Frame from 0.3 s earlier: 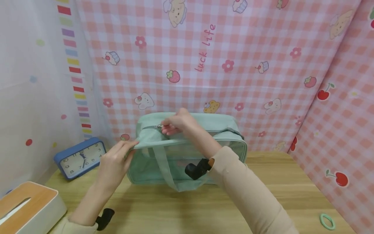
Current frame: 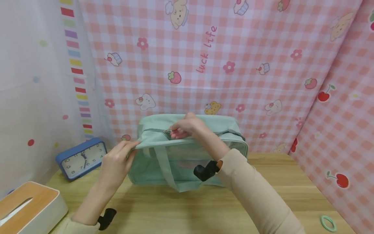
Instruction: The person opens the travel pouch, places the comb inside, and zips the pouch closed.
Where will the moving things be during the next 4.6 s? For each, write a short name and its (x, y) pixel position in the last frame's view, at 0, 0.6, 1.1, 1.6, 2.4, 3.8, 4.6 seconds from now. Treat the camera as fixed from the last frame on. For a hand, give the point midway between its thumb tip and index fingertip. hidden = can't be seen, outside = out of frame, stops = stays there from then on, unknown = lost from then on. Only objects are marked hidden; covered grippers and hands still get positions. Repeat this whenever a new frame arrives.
right hand: (171, 127) (167, 122) (181, 119) (201, 116) (220, 116) (241, 123) (249, 132)

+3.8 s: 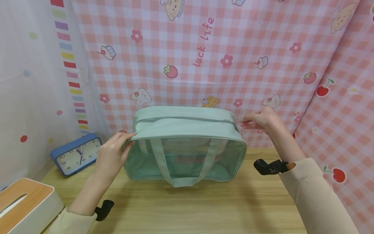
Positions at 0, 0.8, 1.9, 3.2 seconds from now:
right hand: (238, 118) (246, 128) (249, 138) (243, 147)

